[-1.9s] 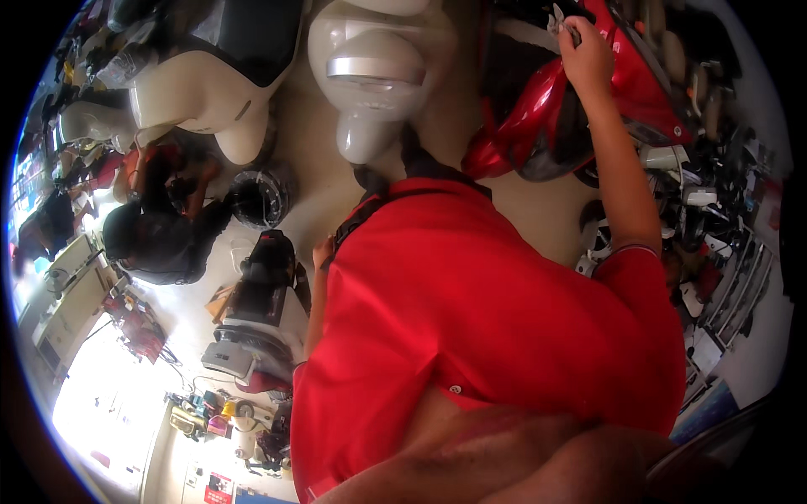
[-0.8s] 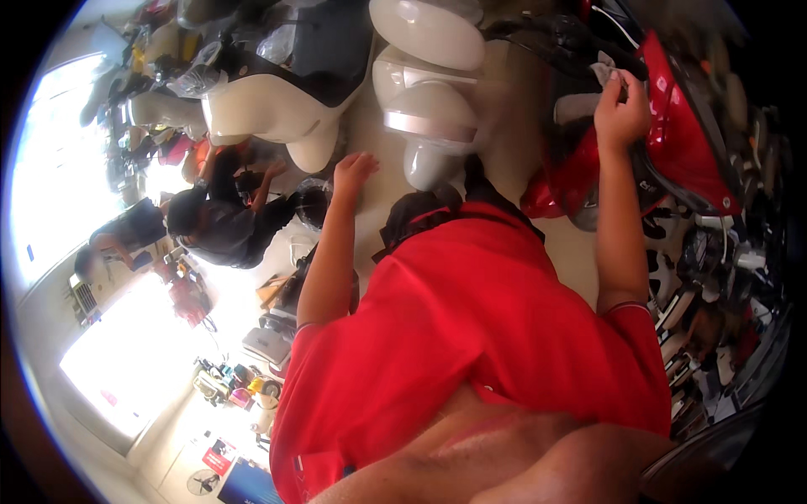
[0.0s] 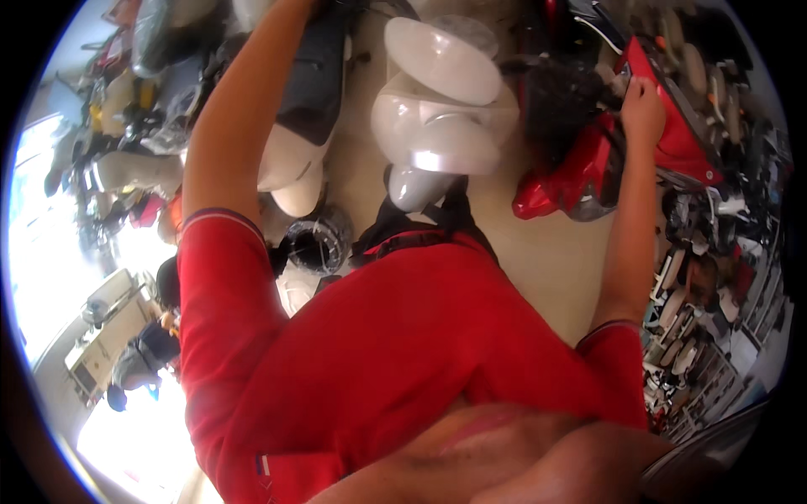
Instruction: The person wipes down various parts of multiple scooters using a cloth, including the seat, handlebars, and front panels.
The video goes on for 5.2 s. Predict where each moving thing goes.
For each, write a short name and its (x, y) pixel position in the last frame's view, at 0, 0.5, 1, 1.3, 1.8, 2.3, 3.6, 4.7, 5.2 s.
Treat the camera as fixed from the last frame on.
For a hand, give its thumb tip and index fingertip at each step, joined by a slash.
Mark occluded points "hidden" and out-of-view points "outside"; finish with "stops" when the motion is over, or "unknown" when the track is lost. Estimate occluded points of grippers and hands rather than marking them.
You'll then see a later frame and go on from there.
gray-beige cleaning cloth: (622, 83) (627, 63) (617, 38) (606, 19) outside (557, 42) (499, 149) (447, 140) (423, 95)
cream scooter with round headlight: (446, 129) (464, 127) (478, 121) (472, 125) (479, 127) (461, 127) (468, 123) (482, 133) (482, 133)
left hand: outside outside outside/(252, 5) (284, 38)/(264, 31) (283, 86)/(280, 82) (294, 78)/(298, 79) (278, 57)/(287, 49) (444, 131)/(445, 122) (416, 97)/(415, 82)
right hand: (632, 76)/(634, 78) (642, 59)/(643, 57) (626, 27)/(626, 24) (606, 2)/(604, 0) outside (587, 23)/(584, 23) (565, 157)/(555, 154) (485, 142)/(486, 134) (486, 136)/(484, 133)

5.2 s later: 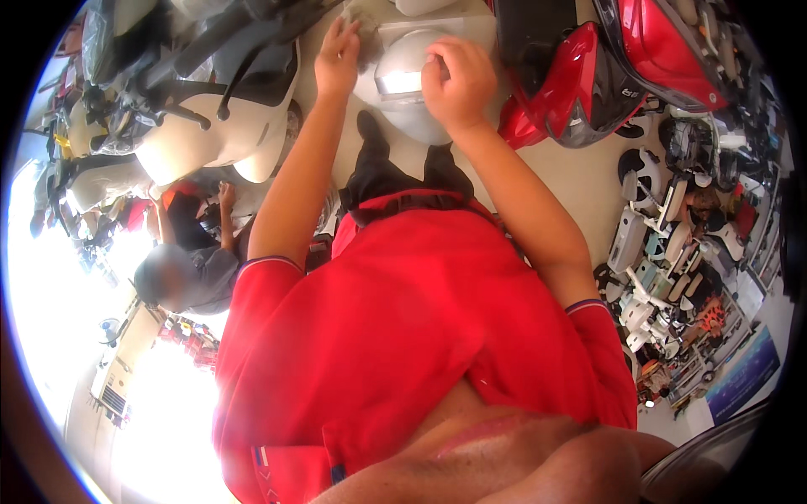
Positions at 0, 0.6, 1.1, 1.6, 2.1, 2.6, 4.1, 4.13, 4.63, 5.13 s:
gray-beige cleaning cloth: (362, 31) (398, 25) (378, 39) (357, 91) (373, 84) (406, 72) (403, 111) (411, 112) (443, 78) (371, 138)
left hand: (354, 35)/(352, 21) (371, 45)/(392, 20) (381, 43)/(381, 30) (353, 85)/(351, 78) (394, 24)/(390, 11) (404, 98)/(406, 81) (420, 67)/(432, 64) (425, 66)/(438, 63) (391, 68)/(404, 58) (377, 63)/(386, 55)
right hand: (436, 57)/(433, 54) (437, 58)/(434, 54) (436, 57)/(433, 53) (436, 59)/(431, 53) (434, 60)/(433, 56) (457, 104)/(474, 73) (404, 111)/(405, 113) (407, 110)/(406, 113) (441, 76)/(446, 77) (375, 137)/(373, 145)

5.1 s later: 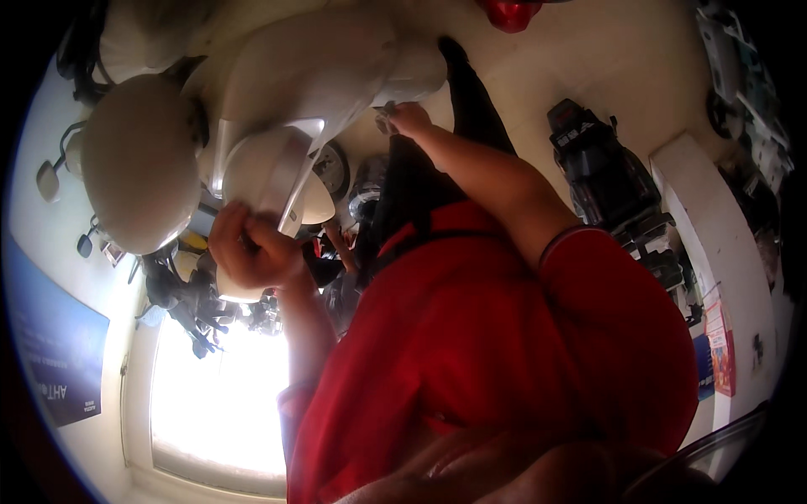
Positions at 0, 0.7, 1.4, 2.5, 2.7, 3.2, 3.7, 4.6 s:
gray-beige cleaning cloth: (385, 118) (451, 77) (426, 102) (577, 72) (629, 64) (625, 130) (697, 53) hidden
left hand: (245, 219)/(242, 204) (234, 235)/(228, 219) (230, 259)/(217, 243) (222, 186)/(216, 178) (315, 135)/(304, 117) (425, 106)/(417, 110) (552, 9)/(543, 16) unknown
right hand: (386, 116)/(392, 122) (440, 85)/(453, 79) (405, 106)/(406, 109) (581, 68)/(576, 72) (621, 74)/(621, 73) (618, 127)/(615, 131) (698, 55)/(691, 54) unknown

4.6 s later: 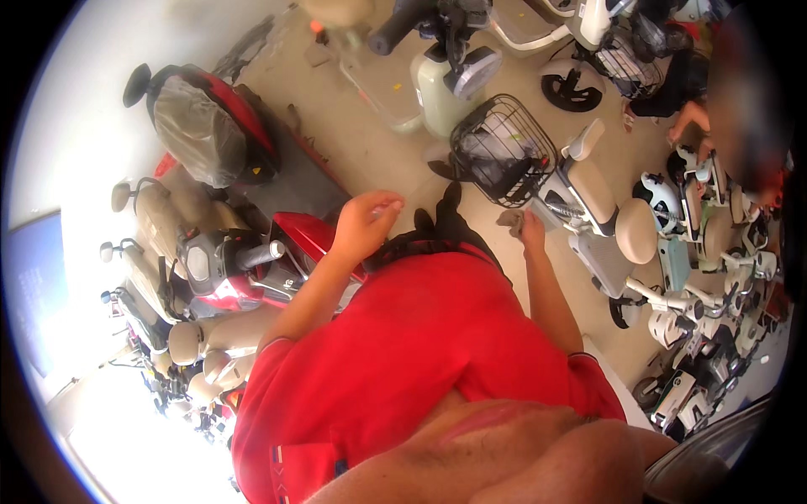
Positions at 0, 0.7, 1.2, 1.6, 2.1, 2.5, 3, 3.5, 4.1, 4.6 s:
gray-beige cleaning cloth: (511, 222) hidden hidden hidden hidden hidden hidden hidden hidden outside
left hand: (394, 206)/(396, 204) (439, 169)/(435, 170) (414, 126)/(409, 134) (394, 123)/(393, 130) (383, 118)/(384, 121) (380, 117)/(380, 121) (335, 153)/(334, 161) (326, 163)/(325, 170) (298, 152)/(298, 157) (275, 106)/(275, 114)
right hand: (523, 210)/(515, 212) (495, 52)/(489, 40) (469, 31)/(458, 22) (491, 42)/(487, 37) (472, 66)/(481, 58) (472, 63)/(466, 63) (477, 65)/(476, 66) (474, 69)/(473, 68) (502, 77)/(497, 73) outside

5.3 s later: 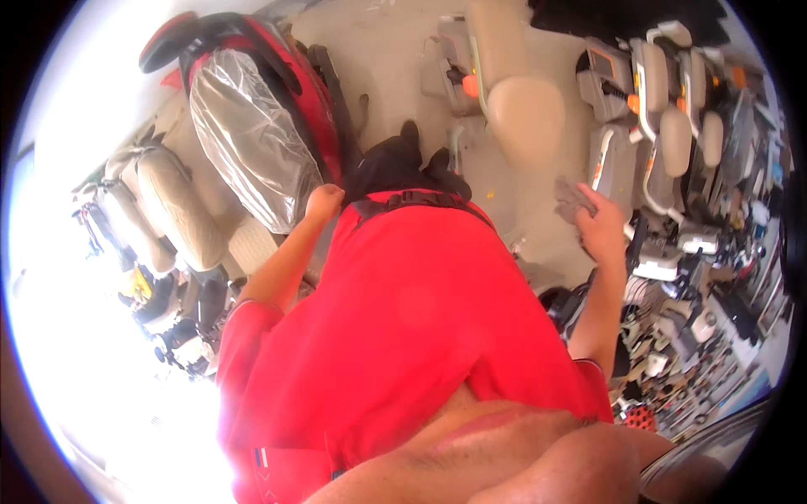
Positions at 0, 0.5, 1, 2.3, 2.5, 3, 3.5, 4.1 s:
gray-beige cleaning cloth: (571, 202) (520, 125) (496, 33) outside outside (242, 9) hidden hidden
left hand: (338, 192)/(339, 197) (300, 103)/(303, 103) (237, 96)/(241, 93) (197, 20)/(171, 54) (196, 16)/(170, 51) (203, 6)/(189, 53) (192, 14)/(189, 57) (182, 14)/(185, 50)
right hand: (580, 210)/(578, 188) (519, 114)/(520, 109) (491, 31)/(496, 37) outside outside (236, 12)/(241, 12) outside outside

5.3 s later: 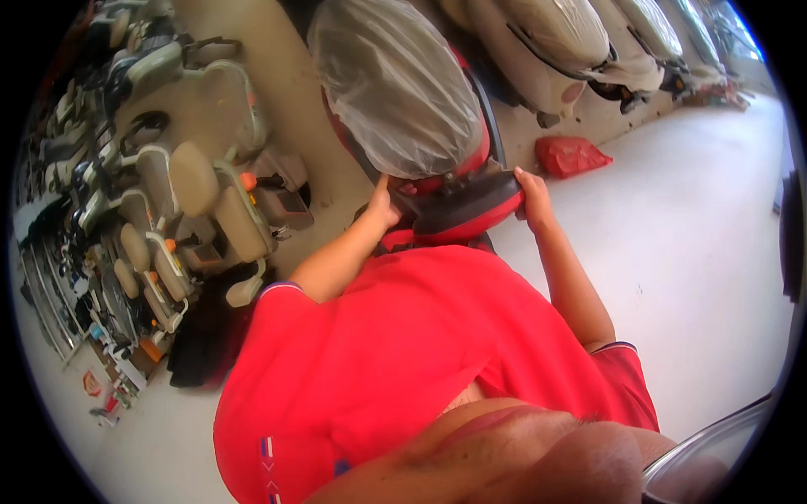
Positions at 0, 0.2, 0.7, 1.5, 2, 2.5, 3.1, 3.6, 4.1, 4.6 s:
gray-beige cleaning cloth: hidden hidden hidden (511, 197) (559, 216) (550, 135) (568, 63) (595, 89) (576, 54) (569, 52)
left hand: (383, 166)/(400, 181) (391, 169)/(408, 188) (373, 156)/(387, 176) (344, 207)/(358, 216) (402, 170)/(407, 168) (419, 169)/(412, 178) (364, 208)/(363, 217) (361, 199)/(357, 211) (555, 64)/(525, 37) (564, 59)/(557, 45)
right hand: (517, 168)/(510, 188) (527, 172)/(519, 192) (513, 164)/(504, 184) (513, 171)/(510, 192) (553, 213)/(551, 220) (552, 124)/(553, 134) (576, 77)/(558, 61) (596, 82)/(584, 79) (599, 75)/(576, 47) (590, 65)/(586, 46)

